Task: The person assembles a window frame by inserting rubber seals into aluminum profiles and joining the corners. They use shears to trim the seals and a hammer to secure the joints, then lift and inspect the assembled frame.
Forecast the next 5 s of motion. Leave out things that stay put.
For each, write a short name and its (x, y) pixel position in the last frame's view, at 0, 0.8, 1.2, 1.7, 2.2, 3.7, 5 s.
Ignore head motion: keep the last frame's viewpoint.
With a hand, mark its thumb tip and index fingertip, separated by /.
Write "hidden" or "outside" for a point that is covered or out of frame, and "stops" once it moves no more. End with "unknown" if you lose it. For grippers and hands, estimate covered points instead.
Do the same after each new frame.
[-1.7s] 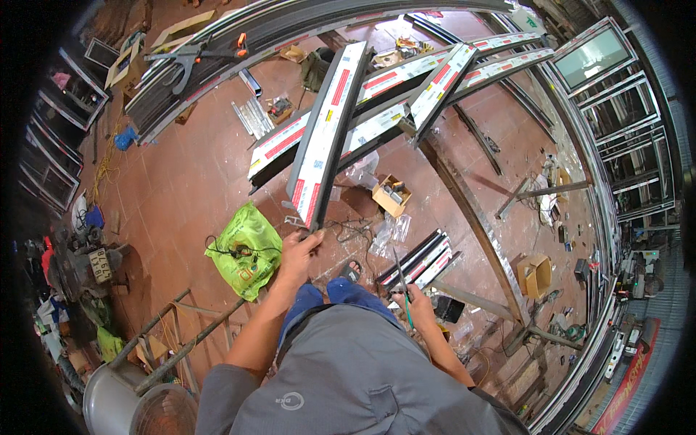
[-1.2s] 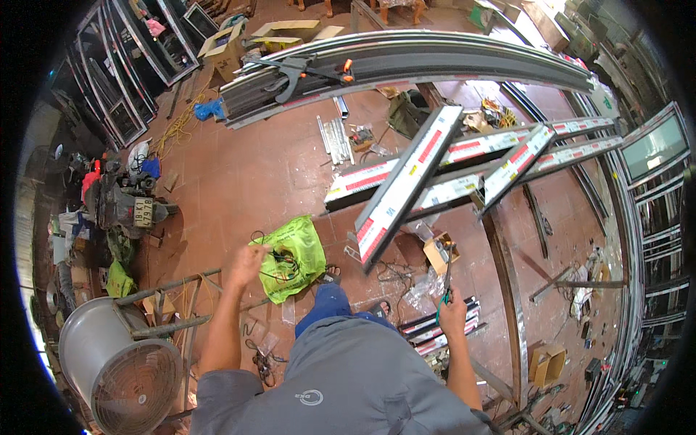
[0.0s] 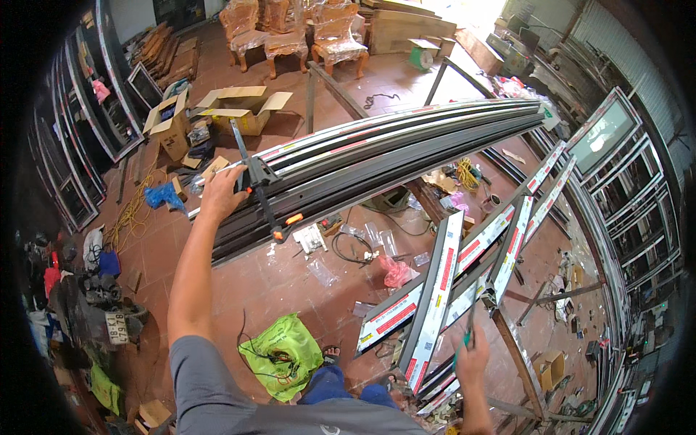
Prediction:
green-handled scissors: (470, 326) (303, 162) (307, 173) stops
short mitred aluminum profile: (433, 299) (433, 299) (433, 299) (433, 299) (433, 299) (345, 145) (360, 147)
short mitred aluminum profile: (509, 250) (509, 250) (509, 250) (508, 234) (510, 236) (509, 240) (526, 358)
long mitred aluminum profile: (484, 281) (484, 281) (484, 281) (484, 281) (484, 281) (484, 281) (502, 271)
left hand: (247, 195)/(245, 168) (287, 357)/(279, 350) (292, 348)/(289, 340) (292, 321)/(290, 315) (338, 347)/(333, 334) (355, 146)/(340, 123) (433, 343)/(448, 307)
right hand: (455, 339)/(470, 321) (306, 179)/(313, 164) (389, 225)/(407, 203) (479, 262)/(502, 264) (482, 267)/(503, 268) (481, 272)/(503, 274) (476, 399)/(500, 392)

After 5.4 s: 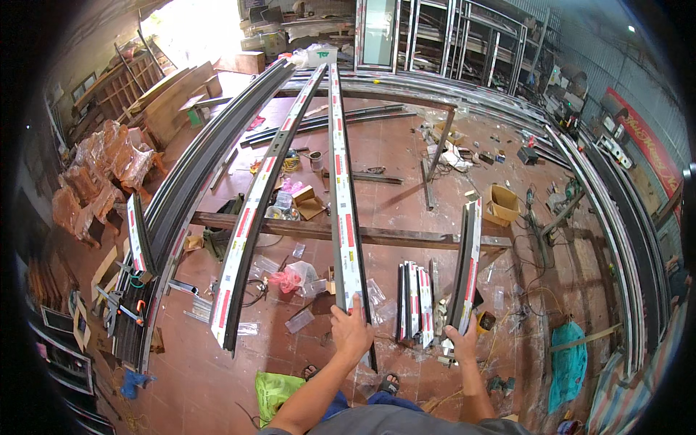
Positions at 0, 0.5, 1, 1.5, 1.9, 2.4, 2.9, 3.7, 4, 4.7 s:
short mitred aluminum profile: (468, 269) (491, 285) (501, 277) (491, 265) (442, 232) (437, 227) (433, 218) (428, 197) stops
long aluminum profile with lock holes: (252, 209) (252, 209) (252, 209) (252, 209) (252, 209) (259, 198) (263, 189) (273, 165) (266, 165) (263, 109)
long mitred aluminum profile: (344, 201) (349, 199) (417, 205) (424, 205) (421, 175) stops
left hand: (366, 325)/(354, 295) (321, 330)/(316, 298) (432, 326)/(423, 292) (446, 321)/(434, 289) (352, 339)/(333, 317) (254, 318)/(226, 294) (247, 309)/(219, 290) (245, 387)/(220, 374) (205, 395)/(185, 390) (56, 213)/(51, 188)
right hand: (447, 329)/(466, 308) (470, 338)/(486, 322) (483, 338)/(499, 319) (481, 325)/(498, 305) (435, 288)/(457, 270) (422, 281)/(456, 266) (426, 234)/(448, 228) (294, 150)/(281, 155) (286, 144)/(274, 150) (395, 54)/(382, 55)

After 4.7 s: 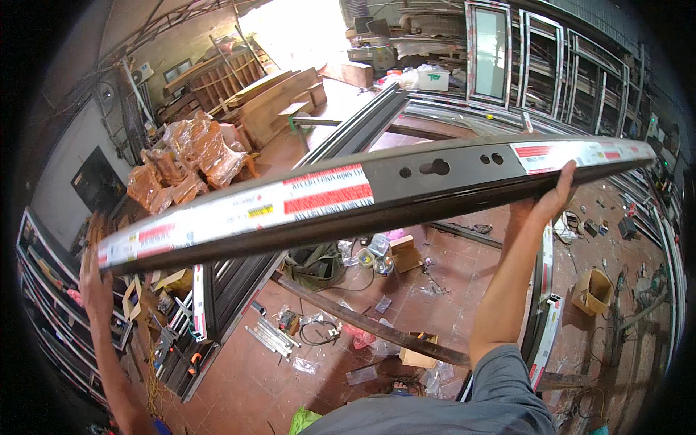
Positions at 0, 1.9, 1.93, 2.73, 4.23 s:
short mitred aluminum profile: (544, 340) (544, 340) (544, 340) (544, 340) (545, 377)
long aluminum profile with lock holes: (375, 194) (543, 302) (547, 301) (416, 287) (392, 285)
left hand: (101, 272)/(92, 248) (509, 348)/(506, 369) (507, 372)/(500, 391) (378, 351)/(388, 356) outside/(309, 401)
right hand: (576, 162)/(551, 146) (575, 430)/(572, 430) (573, 431)/(570, 431) (375, 411)/(412, 383) (515, 423)/(540, 415)

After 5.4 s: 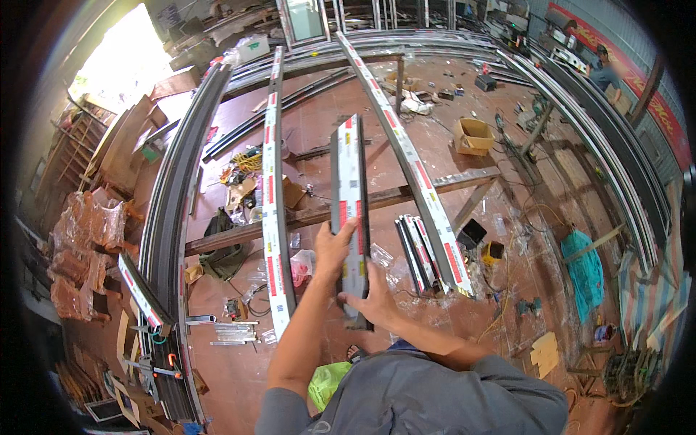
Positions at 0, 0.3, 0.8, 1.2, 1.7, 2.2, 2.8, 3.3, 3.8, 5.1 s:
short mitred aluminum profile: (350, 215) (342, 286) (377, 332) (425, 324) (447, 312) (443, 309) (446, 308) (444, 309) (445, 308) (436, 309)
left hand: (355, 222)/(349, 227) (321, 308)/(319, 305) (341, 341)/(323, 337) (400, 330)/(378, 328) (411, 317)/(390, 316) (406, 312)/(386, 313) (411, 310)/(389, 311) (409, 311)/(389, 313) (411, 308)/(391, 311) (408, 304)/(395, 301)
right hand: (343, 294)/(367, 259) (410, 262)/(408, 244) (441, 308)/(435, 302) (487, 299)/(478, 295) (490, 297)/(487, 294) (487, 295)/(487, 292) (489, 293)/(487, 290) (489, 290)/(488, 288) (490, 289)/(488, 287) (487, 285)/(488, 283)

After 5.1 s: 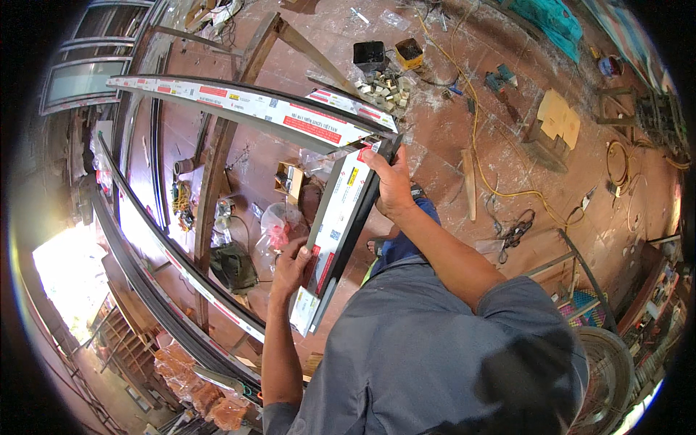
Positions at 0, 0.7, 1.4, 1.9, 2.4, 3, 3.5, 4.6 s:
short mitred aluminum profile: (337, 226) (336, 215) (330, 216) (329, 213) (326, 277) (339, 301) (325, 310) (304, 338)
long aluminum profile with lock holes: (163, 245) (163, 245) (163, 245) (163, 245) (163, 245) (163, 245) (163, 245) (204, 263)
long mitred aluminum profile: (234, 103) (236, 110) (236, 109) (172, 183) stops
left hand: (309, 244)/(307, 240) (343, 102)/(314, 110) (346, 102)/(317, 110) (301, 207)/(314, 204) (296, 329)/(302, 317) (306, 343)/(308, 335) (297, 350)/(296, 341) (290, 351)/(291, 346)
right hand: (366, 152)/(376, 138) (355, 154)/(371, 137) (348, 154)/(368, 135) (356, 154)/(365, 142) (388, 169)/(371, 165) (392, 204)/(400, 197) (376, 231)/(393, 219) (249, 308)/(244, 323)

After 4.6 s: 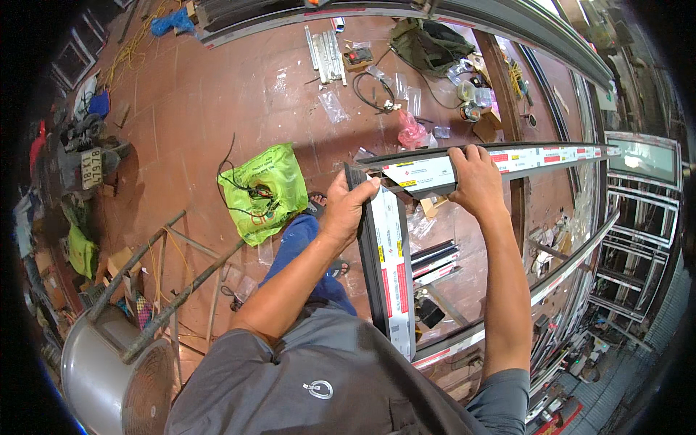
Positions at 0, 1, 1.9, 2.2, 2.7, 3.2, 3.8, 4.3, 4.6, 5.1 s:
short mitred aluminum profile: (389, 266) (388, 257) (389, 256) (388, 258) (394, 254) (398, 250) stops
left hand: (374, 180)/(371, 173) (379, 180)/(374, 174) (385, 175)/(378, 167) (385, 175)/(379, 168) (390, 166)/(385, 161) (358, 144)/(366, 143) (351, 146)/(389, 156) (362, 157)/(373, 158) (362, 160)/(366, 164) (361, 149)/(387, 154)
right hand: (455, 190)/(454, 155) (408, 193)/(425, 155) (415, 192)/(428, 151) (416, 189)/(428, 151) (423, 182)/(434, 145) (453, 125)/(463, 140) (452, 129)/(462, 146) (455, 129)/(465, 147) (453, 133)/(466, 153) (449, 143)/(465, 160)

